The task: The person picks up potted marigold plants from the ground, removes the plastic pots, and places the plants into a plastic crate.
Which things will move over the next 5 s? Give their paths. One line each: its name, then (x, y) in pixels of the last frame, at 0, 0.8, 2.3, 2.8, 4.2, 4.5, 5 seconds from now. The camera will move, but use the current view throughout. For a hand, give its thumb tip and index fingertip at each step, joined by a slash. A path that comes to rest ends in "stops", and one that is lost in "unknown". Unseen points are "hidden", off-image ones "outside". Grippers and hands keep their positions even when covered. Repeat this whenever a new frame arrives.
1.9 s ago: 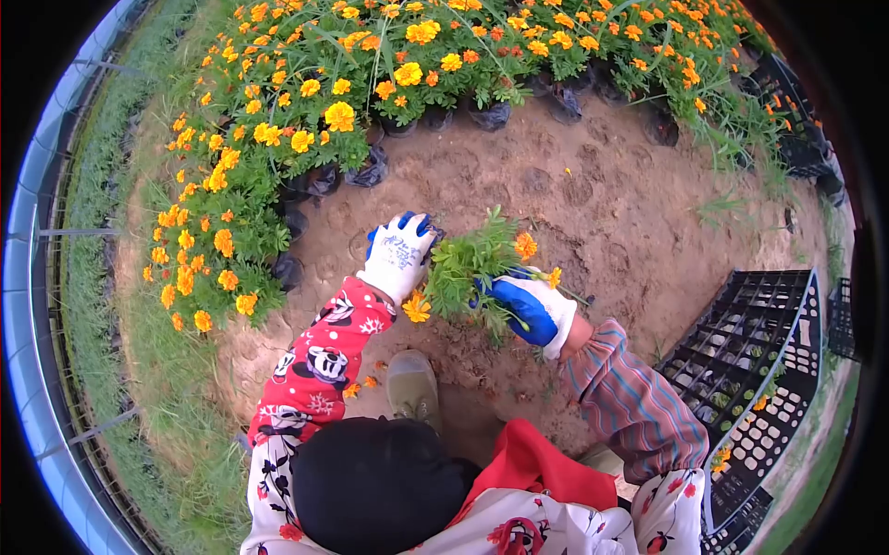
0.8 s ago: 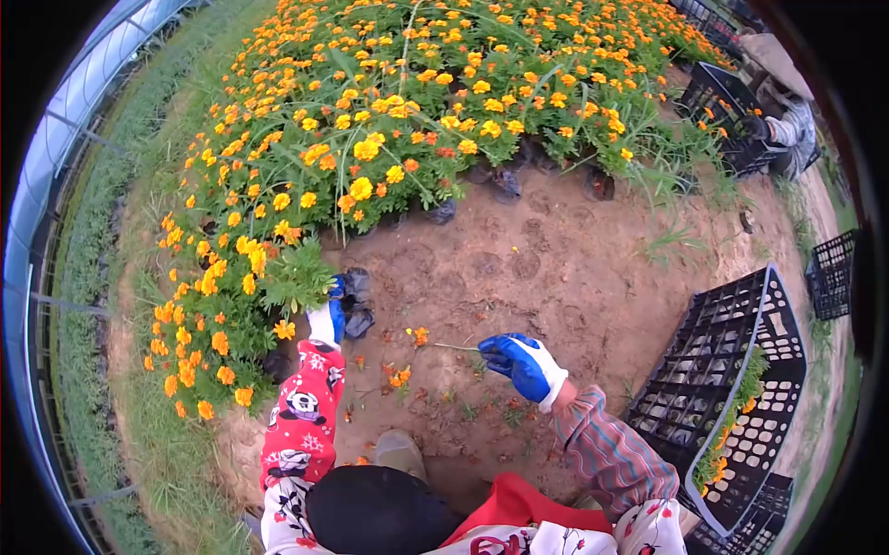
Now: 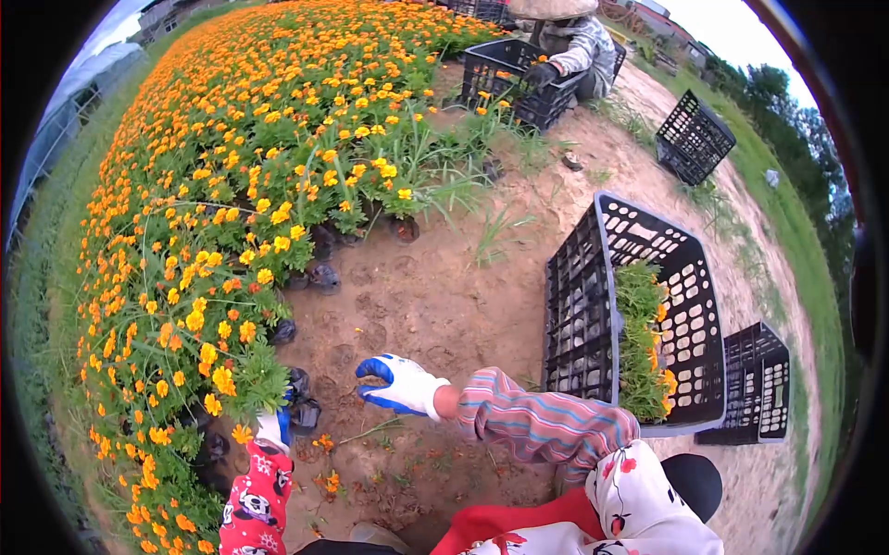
potted marigold bunch: (253, 380) (678, 221) (645, 358) hidden (629, 296) stops
potted marigold bunch: (181, 465) (181, 465) (181, 465) (206, 526) (335, 438) (446, 423) (351, 363)
left hand: (288, 387)/(291, 377) (668, 292)/(662, 262) (333, 521)/(325, 520) (236, 518)/(227, 521) (331, 435)/(326, 414) (405, 421)/(404, 401) (381, 366)/(391, 354)
right hand: (363, 395)/(362, 372) (682, 258)/(684, 242) (610, 281)/(608, 256) (613, 278)/(604, 252) (439, 444)/(443, 413) (467, 424)/(473, 411) (485, 403)/(472, 336)

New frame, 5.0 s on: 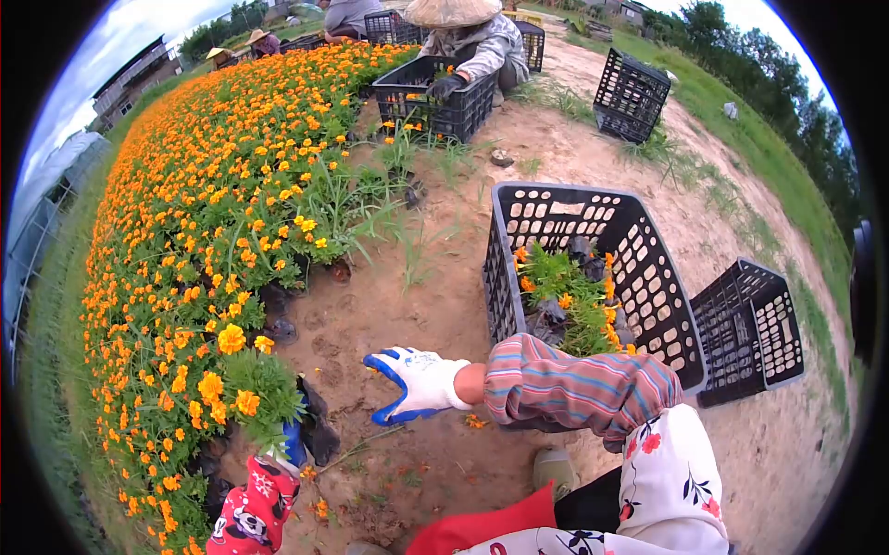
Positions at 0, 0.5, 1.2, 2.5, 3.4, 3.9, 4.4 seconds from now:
potted marigold bunch: (264, 395) (467, 188) (567, 300) hidden hidden (560, 292) (560, 292)
potted marigold bunch: hidden hidden hidden outside outside outside (234, 449)
left hand: (306, 397)/(319, 385) (490, 236)/(495, 224) (410, 322)/(404, 311) outside outside outside (250, 477)/(251, 468)
right hand: (384, 417)/(368, 359) (492, 234)/(490, 206) (587, 302)/(580, 291) (453, 327)/(439, 307) (414, 399)/(406, 396) (384, 422)/(377, 412) (403, 398)/(402, 400)

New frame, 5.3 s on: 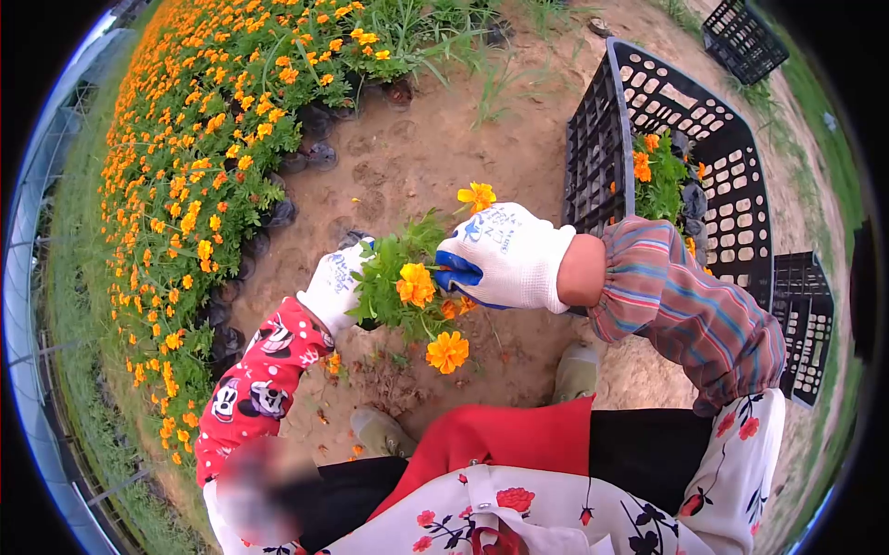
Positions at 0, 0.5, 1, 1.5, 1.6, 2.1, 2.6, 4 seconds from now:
potted marigold bunch: (410, 282) (344, 275) (371, 117) (712, 150) (704, 187) (665, 264) (678, 257) hidden
potted marigold bunch: hidden hidden hidden hidden hidden (218, 251) (209, 264) (239, 268)
left hand: (380, 276)/(387, 262) (331, 311)/(330, 302) (408, 168)/(407, 137) (645, 162)/(652, 131) (650, 179)/(648, 146) (351, 339)/(350, 334) (243, 273)/(227, 275) (269, 272)/(263, 259)
right hand: (455, 279)/(465, 267) (482, 260)/(484, 238) (415, 219)/(423, 120) (736, 181)/(744, 159) (733, 220)/(736, 204) (678, 277)/(676, 245) (713, 199)/(705, 179) (527, 235)/(510, 217)

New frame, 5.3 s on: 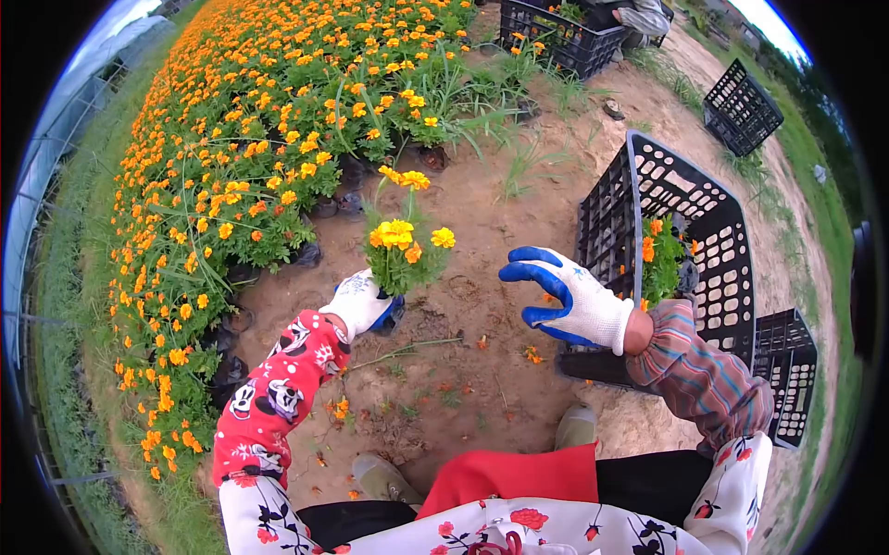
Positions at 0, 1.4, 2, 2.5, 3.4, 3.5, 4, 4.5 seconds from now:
potted marigold bunch: (400, 257) (437, 270) (391, 241) (676, 143) (651, 335) (651, 332) (620, 312) (620, 312)
left hand: (398, 296)/(394, 285) (447, 331)/(456, 317) (442, 276)/(452, 270) (665, 239)/(696, 223) (379, 377)/(374, 370) (375, 374)/(368, 368) (315, 257)/(270, 260) (287, 246)/(278, 250)
right hand: (530, 309)/(515, 276) (509, 288)/(503, 264) (496, 277)/(499, 222) (669, 204)/(673, 183) (673, 370)/(664, 339) (668, 368)/(661, 340) (631, 279)/(634, 235) (616, 285)/(600, 254)

